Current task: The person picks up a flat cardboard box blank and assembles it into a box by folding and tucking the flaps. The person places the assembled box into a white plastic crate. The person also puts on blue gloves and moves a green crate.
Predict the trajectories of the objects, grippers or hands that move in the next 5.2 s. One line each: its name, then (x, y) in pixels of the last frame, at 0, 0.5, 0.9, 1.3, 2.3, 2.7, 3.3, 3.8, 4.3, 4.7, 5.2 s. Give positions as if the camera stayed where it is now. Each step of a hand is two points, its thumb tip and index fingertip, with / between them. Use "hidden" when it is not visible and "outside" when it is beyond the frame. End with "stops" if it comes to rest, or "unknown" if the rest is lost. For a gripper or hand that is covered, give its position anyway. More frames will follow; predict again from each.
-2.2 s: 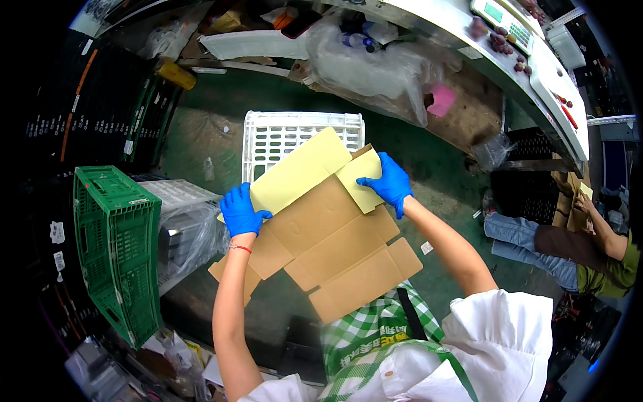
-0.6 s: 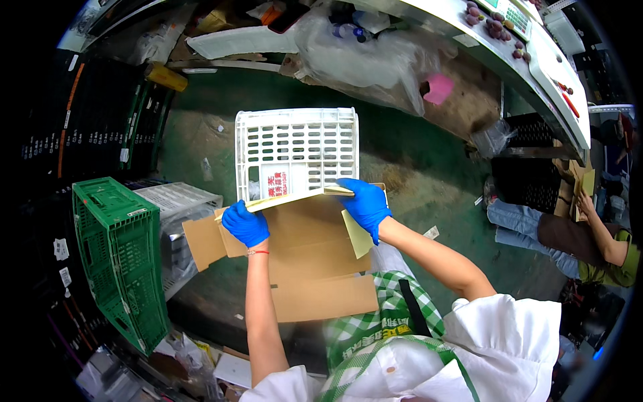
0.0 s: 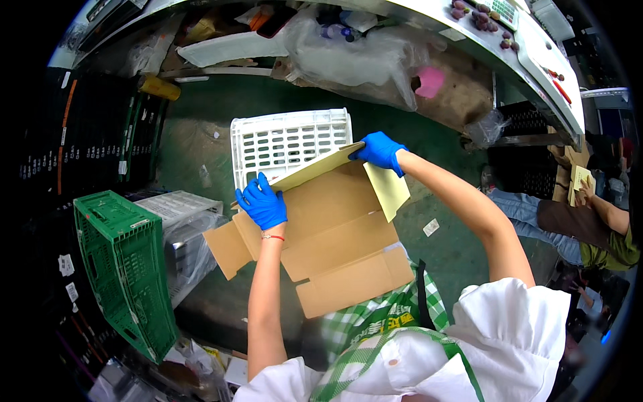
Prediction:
yellow and brown cardboard box: (321, 223) (306, 235) (320, 233) (341, 199) (348, 174) (347, 184) (337, 206) (329, 220) (325, 225) (318, 228) (303, 227)
left hand: (279, 193)/(263, 178) (328, 186)/(345, 170) (323, 188)/(351, 171) (331, 156)/(362, 146) (318, 129)/(328, 116) (322, 141)/(334, 143) (324, 148)/(327, 133) (325, 159)/(331, 147) (290, 138)/(298, 125) (211, 266)/(199, 265) (255, 261)/(250, 255)
right hand: (354, 160)/(355, 155) (361, 179)/(367, 165) (382, 207)/(377, 205) (393, 176)/(395, 168) (383, 140)/(379, 139) (378, 145)/(374, 135) (363, 177)/(351, 154) (334, 178)/(342, 153) (339, 173)/(337, 157) (347, 167)/(344, 159) (343, 156)/(322, 128)

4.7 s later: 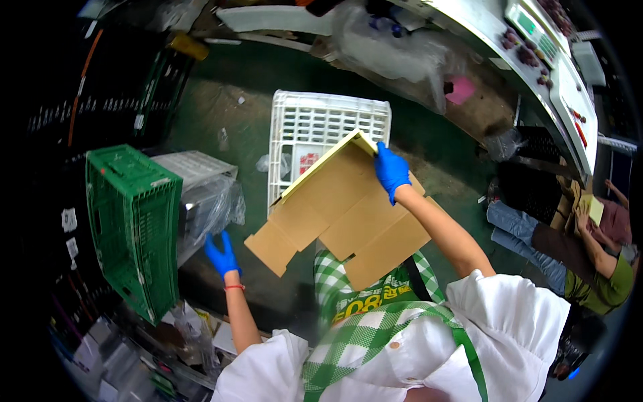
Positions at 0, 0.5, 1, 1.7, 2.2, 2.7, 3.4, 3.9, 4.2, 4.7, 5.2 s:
yellow and brown cardboard box: (344, 209) (331, 207) (330, 200) (327, 198) (321, 198) (322, 198) (322, 197) (340, 193) (343, 194) (347, 199) (344, 201)
left hand: (230, 234)/(217, 231) (275, 233)/(269, 226) (271, 222)/(262, 213) (269, 218)/(257, 208) (263, 220)/(256, 214) (258, 223)/(254, 218) (260, 223)/(254, 216) (308, 215)/(288, 199) (337, 212)/(305, 192) (304, 192)/(278, 172) (293, 184)/(283, 160)
right hand: (380, 158)/(379, 149) (380, 147)/(368, 119) (358, 130)/(344, 120) (299, 157)/(277, 154) (296, 154)/(272, 160) (293, 155)/(267, 161) (293, 175)/(289, 171) (290, 183)/(275, 167) (289, 179)/(272, 178) (292, 184)/(275, 178) (310, 111)/(314, 96)

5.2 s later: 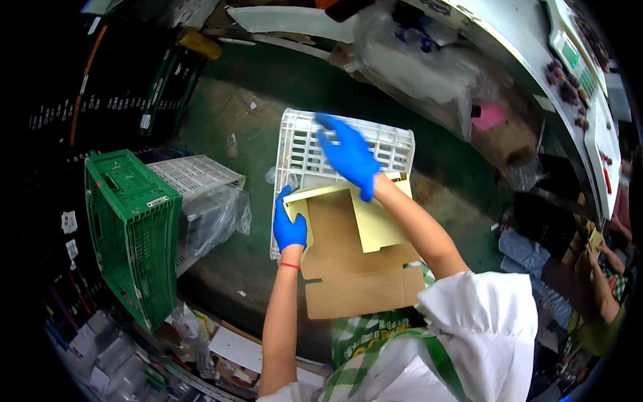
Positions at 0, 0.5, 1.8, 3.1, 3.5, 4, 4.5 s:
yellow and brown cardboard box: (352, 241) (362, 236) (359, 249) (385, 212) (395, 204) (404, 197) (410, 204)
left hand: (297, 217)/(287, 191) (296, 216)/(289, 189) (303, 211)/(295, 184) (298, 202)/(289, 193) (312, 220)/(312, 212) (330, 224)/(312, 195) (347, 207)/(345, 160)
right hand: (319, 144)/(325, 123) (449, 185)/(458, 172) (402, 204)/(404, 189) (345, 132)/(345, 125) (324, 135)/(324, 134) (329, 142)/(329, 142) (320, 153)/(321, 134)

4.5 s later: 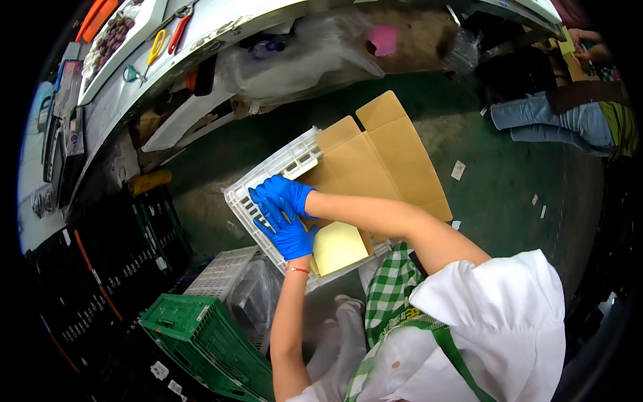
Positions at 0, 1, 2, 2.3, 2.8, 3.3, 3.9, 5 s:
yellow and brown cardboard box: (362, 181) (356, 192) (346, 198) (339, 201) (327, 179) (316, 228) (309, 239) (309, 238)
left hand: (319, 221)/(279, 197) (320, 224)/(292, 186) (322, 213)/(293, 182) (318, 215)/(289, 184) (276, 178)/(259, 159) (288, 254)/(271, 242) (256, 230)/(244, 228) (268, 236)/(249, 224)
right hand: (266, 202)/(253, 190) (420, 214)/(418, 211) (392, 242)/(402, 227) (366, 251)/(398, 228) (370, 215)/(390, 195) (360, 210)/(365, 185) (354, 211)/(359, 189) (349, 217)/(352, 189)

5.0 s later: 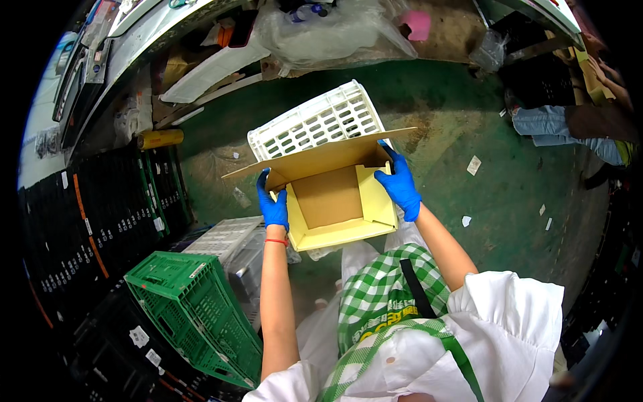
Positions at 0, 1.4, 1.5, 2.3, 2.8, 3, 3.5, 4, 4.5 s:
yellow and brown cardboard box: (332, 193) (341, 208) (342, 206) (347, 183) stops
left hand: (285, 189)/(267, 172) (297, 206)/(268, 186) (298, 206)/(269, 185) (298, 202)/(277, 177) (294, 204)/(280, 178) (296, 201)/(281, 180) (295, 202)/(288, 186) (308, 211)/(295, 189) (308, 204)/(293, 198)
right hand: (377, 173)/(383, 145) (389, 183)/(403, 159) (389, 183)/(405, 160) (404, 179)/(421, 159) (414, 178)/(420, 168) (413, 180)/(420, 170) (394, 186)/(403, 173) (385, 199)/(381, 188) (353, 202)/(334, 192)

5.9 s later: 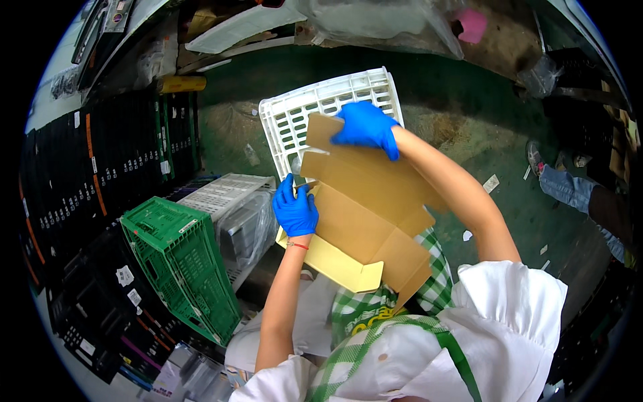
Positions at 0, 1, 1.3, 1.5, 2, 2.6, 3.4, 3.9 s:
yellow and brown cardboard box: (362, 216) (364, 239) (363, 238) (364, 235) (364, 235) (365, 236) (361, 254) (358, 259)
left hand: (311, 196)/(307, 189) (321, 207)/(320, 202) (317, 207)/(317, 202) (318, 206)/(318, 201) (317, 205)/(317, 200) (319, 205)/(320, 202) (315, 226)/(302, 215) (318, 230)/(311, 224)
right hand: (337, 140)/(338, 130) (340, 181)/(334, 177) (350, 181)/(335, 180) (350, 177)/(339, 176) (352, 180)/(339, 179) (353, 179)/(338, 180) (340, 209)/(338, 198) (333, 208)/(342, 202)

